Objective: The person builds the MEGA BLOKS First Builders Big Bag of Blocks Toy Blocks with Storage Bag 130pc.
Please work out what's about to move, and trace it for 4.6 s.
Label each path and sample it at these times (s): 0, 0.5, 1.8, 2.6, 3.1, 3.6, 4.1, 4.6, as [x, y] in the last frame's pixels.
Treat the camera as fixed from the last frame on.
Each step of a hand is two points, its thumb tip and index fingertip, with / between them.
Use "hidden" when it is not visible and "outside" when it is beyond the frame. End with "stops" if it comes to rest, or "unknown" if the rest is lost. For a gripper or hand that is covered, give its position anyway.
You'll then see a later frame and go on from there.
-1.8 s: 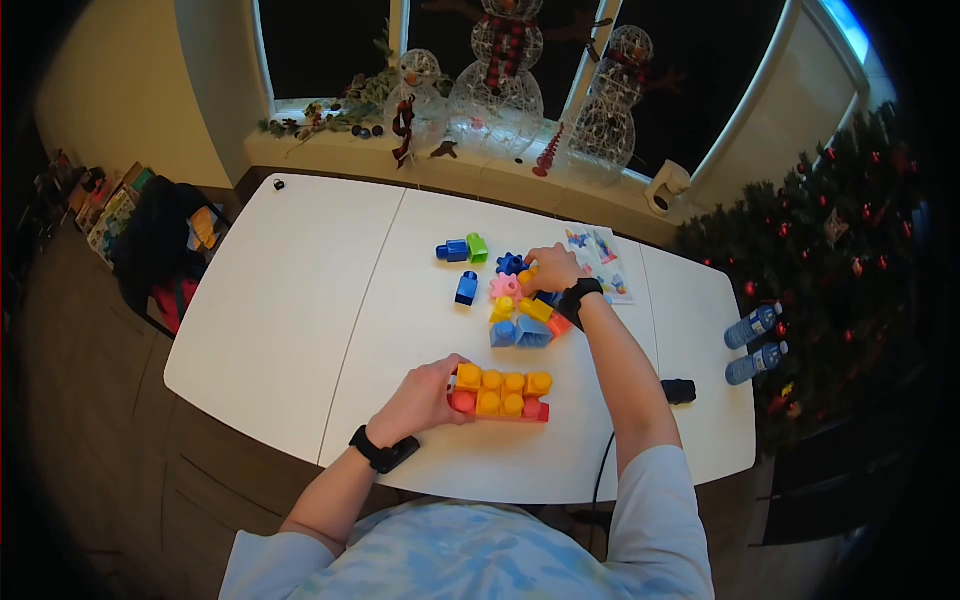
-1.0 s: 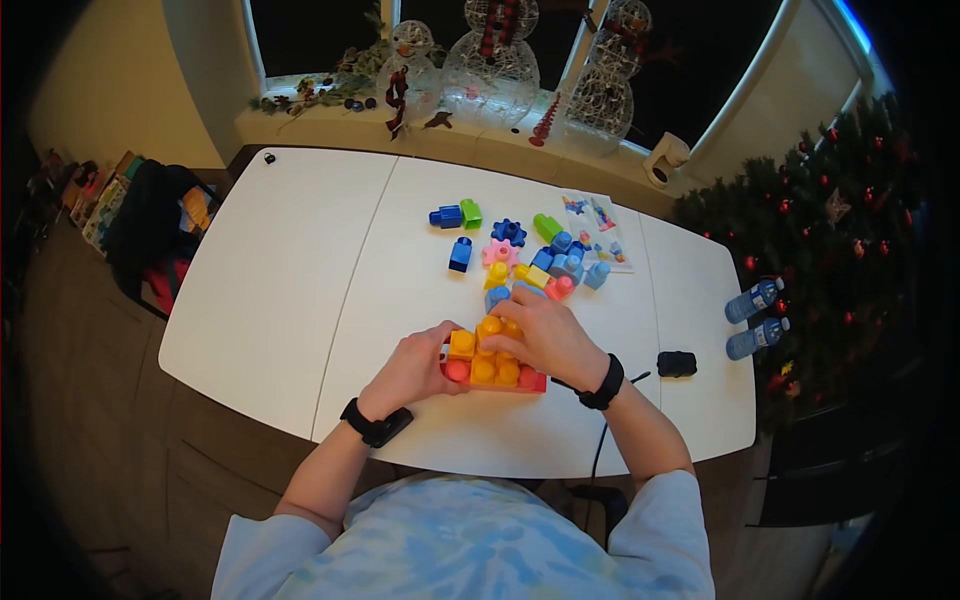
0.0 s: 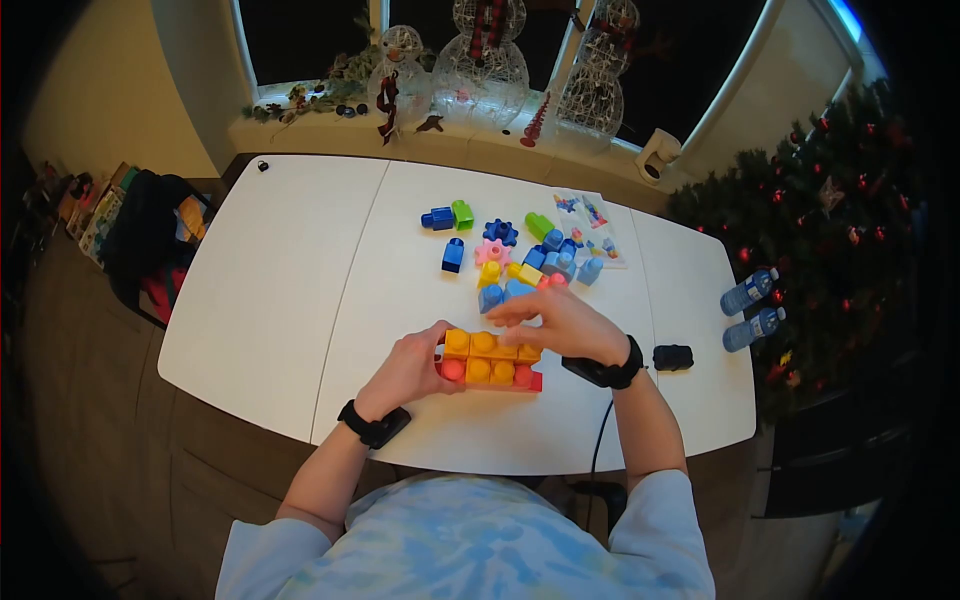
yellow single block: [489, 273] [487, 273] [458, 336] stops
dark blue single block: [567, 249] [567, 249] [567, 249] [564, 252] [563, 253] [488, 333] stops
right hand: [502, 345]/[495, 319] [487, 276]/[483, 261] [461, 345]/[458, 326] [560, 246]/[565, 236] [558, 252]/[563, 231] [489, 346]/[496, 313] [488, 350]/[494, 319] [533, 244]/[540, 221]

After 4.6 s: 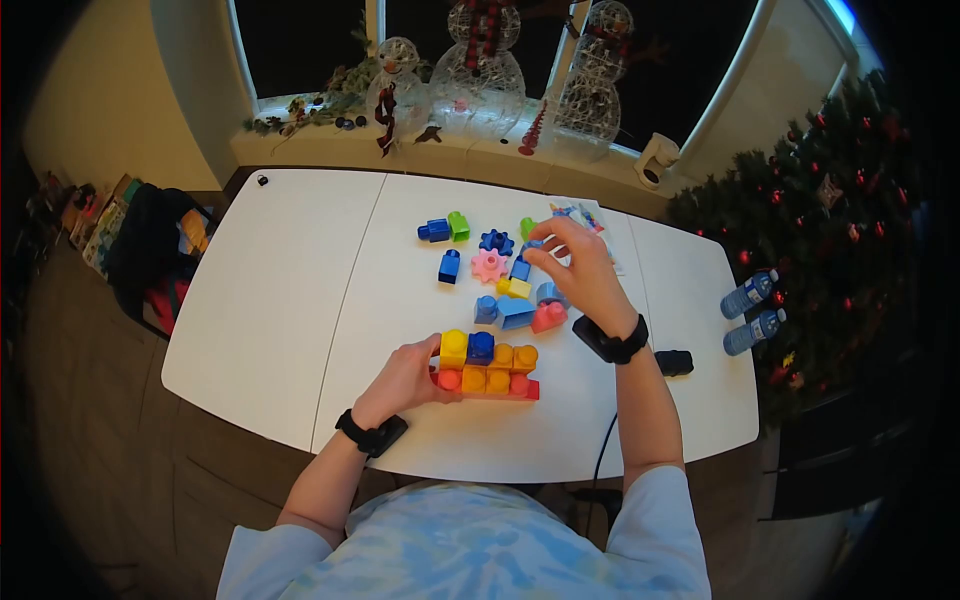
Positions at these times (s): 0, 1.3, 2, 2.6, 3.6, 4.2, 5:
red and orange block base: [486, 384] [486, 384] [485, 384] [485, 383] [485, 385] [484, 386] [426, 378]
yellow single block: [453, 346] [455, 348] [455, 348] [455, 347] [454, 350] [453, 351] [379, 344]
yellow single block: [513, 288] [513, 288] [513, 288] [513, 288] [518, 275] [529, 339] [469, 342]
dark blue single block: [480, 348] [482, 349] [482, 349] [482, 348] [480, 350] [480, 350] [407, 343]
dark blue single block: [521, 268] [512, 266] [507, 346] [506, 347] [507, 351] [506, 351] [433, 343]
left hand: [457, 393]/[451, 345] [457, 395]/[450, 346] [457, 394]/[451, 347] [458, 393]/[451, 347] [458, 396]/[450, 350] [458, 394]/[449, 350] [402, 390]/[397, 348]
right hand: [524, 254]/[532, 231] [508, 274]/[507, 242] [506, 362]/[502, 329] [506, 363]/[504, 332] [516, 285]/[509, 259] [531, 360]/[526, 329] [489, 330]/[462, 304]

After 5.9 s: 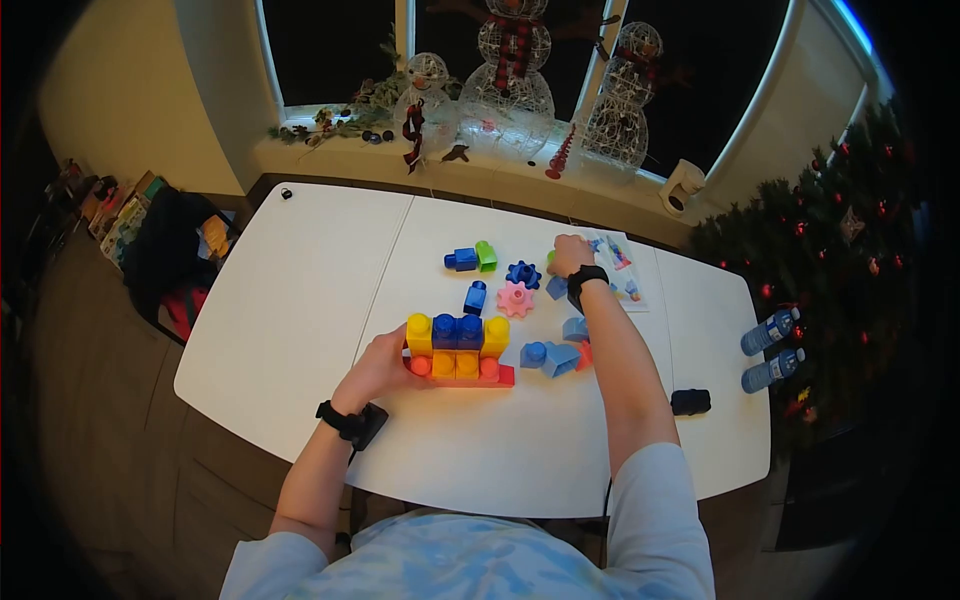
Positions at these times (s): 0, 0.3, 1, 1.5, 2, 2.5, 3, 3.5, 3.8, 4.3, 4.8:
dark blue single block: [475, 297] [475, 297] [475, 297] [475, 297] [475, 297] [473, 300] [474, 265] [456, 307] [448, 319] stops
green single block: [552, 259] [535, 228] [419, 317] [429, 315] [425, 316] [422, 322] [430, 316] [432, 313] [427, 316] stops
left hand: [435, 380]/[427, 334] [435, 379]/[428, 330] [433, 380]/[427, 332] [435, 379]/[427, 333] [436, 381]/[427, 334] [435, 379]/[431, 333] [433, 381]/[425, 333] [434, 381]/[426, 332] [436, 361]/[422, 307] [433, 343]/[427, 309] [448, 345]/[437, 309]
right hand: [552, 262]/[557, 248] [528, 234]/[539, 208] [417, 332]/[419, 294] [435, 311]/[439, 246] [533, 270]/[534, 255] [481, 316]/[465, 293] [483, 276]/[482, 252] [466, 311]/[449, 281] [457, 326]/[439, 299] [454, 329]/[439, 298] [482, 258]/[473, 230]

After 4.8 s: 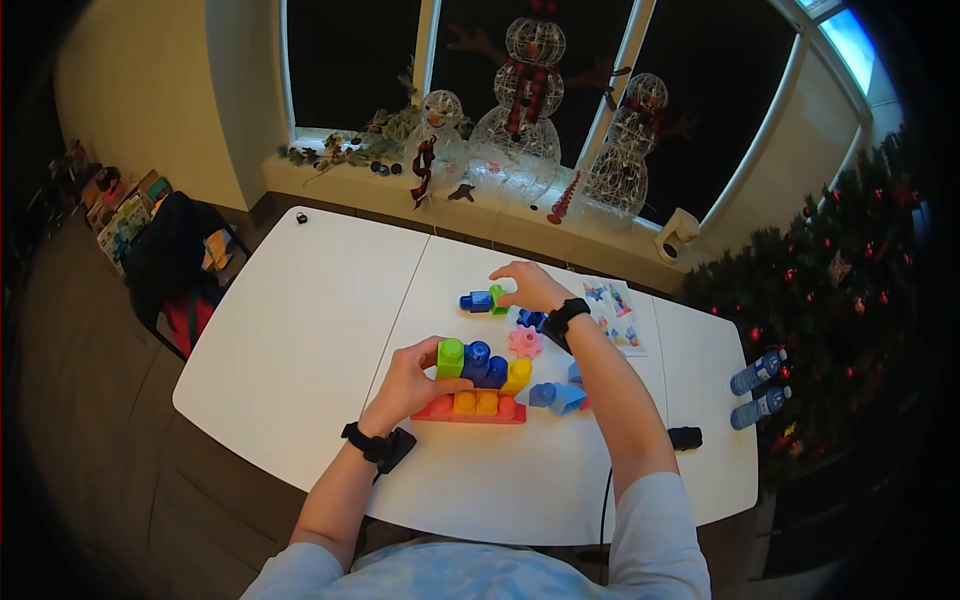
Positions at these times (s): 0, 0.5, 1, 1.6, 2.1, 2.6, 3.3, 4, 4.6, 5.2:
dark blue single block: [475, 301] [492, 333] [508, 344] [500, 358] [498, 357] [500, 357] [500, 357] [494, 350] stops
green single block: [498, 298] [498, 298] [498, 298] [498, 298] [526, 336] [515, 325] [524, 358] [517, 353] stops
pale blue single block: [614, 361] [614, 361] [614, 361] [614, 361] [614, 361] [614, 361] [614, 361] [614, 361] [611, 363] [564, 438]
left hand: [471, 382]/[462, 348] [469, 381]/[461, 353] [470, 380]/[464, 349] [469, 379]/[463, 352] [467, 380]/[461, 354] [470, 381]/[463, 352] [468, 381]/[463, 353] [437, 419]/[427, 345] [435, 422]/[432, 370] [440, 419]/[436, 375]
right hand: [498, 300]/[491, 273] [502, 343]/[496, 320] [505, 360]/[507, 329] [501, 375]/[502, 342] [534, 358]/[525, 316] [516, 329]/[524, 315] [518, 374]/[526, 342] [612, 366]/[616, 348] [613, 370]/[609, 349] [563, 445]/[565, 426]

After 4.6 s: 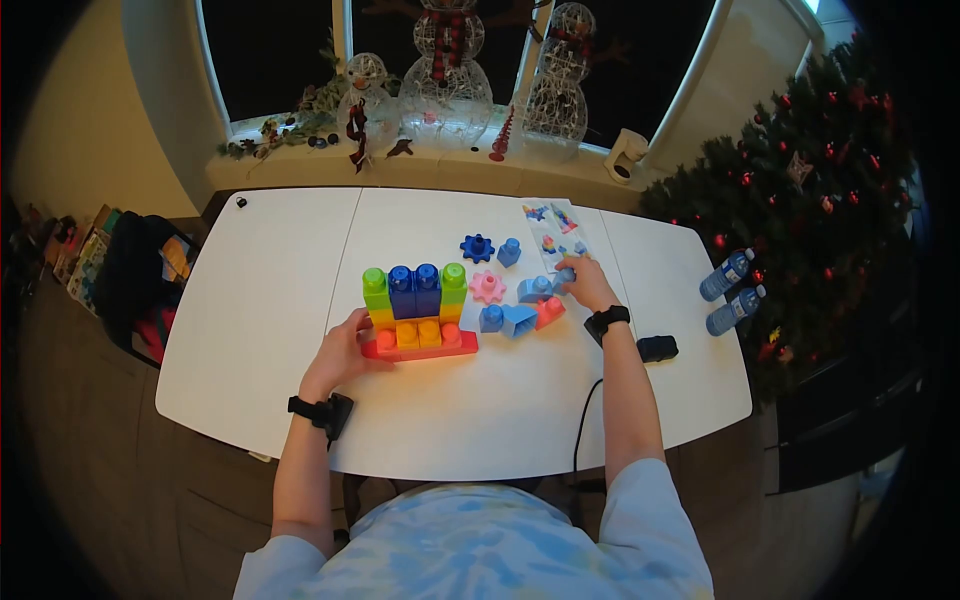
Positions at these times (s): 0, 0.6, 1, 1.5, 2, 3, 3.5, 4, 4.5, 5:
pale blue single block: [562, 279] [519, 358] stops
light blue single block: [490, 318] [490, 318] [489, 318] [423, 248] [397, 275] [405, 269] stops
light blue single block: [509, 252] [509, 252] [509, 252] [509, 252] [509, 252] [508, 253] [443, 242] [429, 266] stops
left hand: [389, 364]/[377, 312] [392, 360]/[381, 316] [399, 349]/[383, 295] [409, 301]/[396, 266] [408, 301]/[393, 274] [408, 295]/[395, 269] [407, 294]/[393, 270] [409, 294]/[395, 270] [407, 300]/[393, 257] [389, 336]/[364, 268]
right hand: [566, 286]/[558, 265] [520, 366]/[518, 346] [489, 316]/[487, 296] [435, 245]/[424, 217] [402, 269]/[388, 247] [513, 265]/[503, 244] [443, 254]/[434, 223] [427, 280]/[424, 252] [506, 276]/[514, 258] [500, 325]/[510, 303]

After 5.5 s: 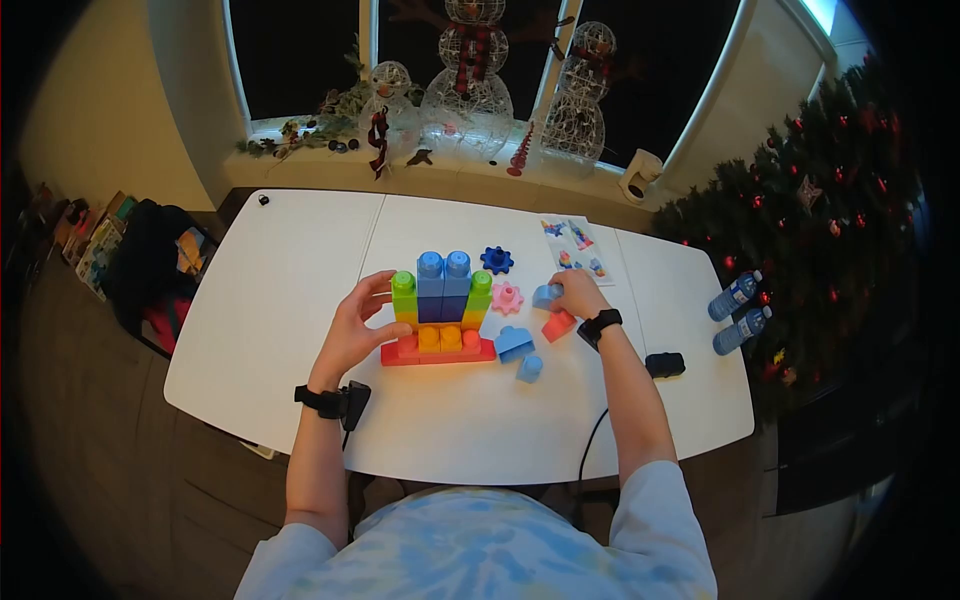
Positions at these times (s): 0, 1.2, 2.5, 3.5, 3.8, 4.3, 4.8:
red and orange block base: [438, 343] [438, 345] [440, 348] [441, 348] [441, 345] [437, 334] [441, 292]
yellow single block: [406, 316] hidden hidden hidden [404, 320] [401, 306] [405, 264]
yellow single block: [474, 316] [473, 317] [474, 320] [476, 320] [471, 318] [466, 309] [463, 257]
dark blue single block: [429, 309] [429, 312] [430, 310] [432, 314] [427, 308] [422, 296] [425, 251]
dark blue single block: [453, 309] [452, 310] [453, 310] [455, 311] [448, 308] [444, 297] [444, 247]
green single block: [403, 289] [407, 280] [406, 279] [405, 284] [400, 292] [397, 277] [400, 235]
green single block: [480, 289] [477, 303] [479, 291] [481, 291] [473, 289] [469, 282] [463, 229]
pale blue single block: [530, 367] [530, 367] [457, 221] [449, 225] [439, 222] [434, 211] [434, 164]
light blue single block: [430, 273] hidden [431, 290] [430, 285] [423, 287] [420, 276] [421, 226]
light blue single block: [458, 273] hidden [457, 289] [458, 286] [448, 285] [443, 276] [442, 223]
light blue wide block: [547, 295] [442, 259] [445, 261] [443, 259] [435, 258] [430, 248] [430, 198]
dark blue gear block: [497, 261] [497, 261] [497, 261] [497, 261] [497, 261] [503, 294] [509, 317]
pink gear block: [507, 298] [507, 298] [507, 298] [507, 298] [507, 298] [512, 322] [506, 346]
left hand: [414, 328]/[393, 270] [451, 290]/[436, 264] [453, 273]/[443, 242] [445, 293]/[425, 234] [413, 370]/[402, 299] [404, 347]/[395, 311] [411, 311]/[401, 284]
right hand: [555, 307]/[551, 284] [449, 267]/[430, 222] [451, 234]/[448, 182] [467, 218]/[463, 170] [488, 255]/[482, 230] [512, 311]/[493, 295] [522, 327]/[506, 308]

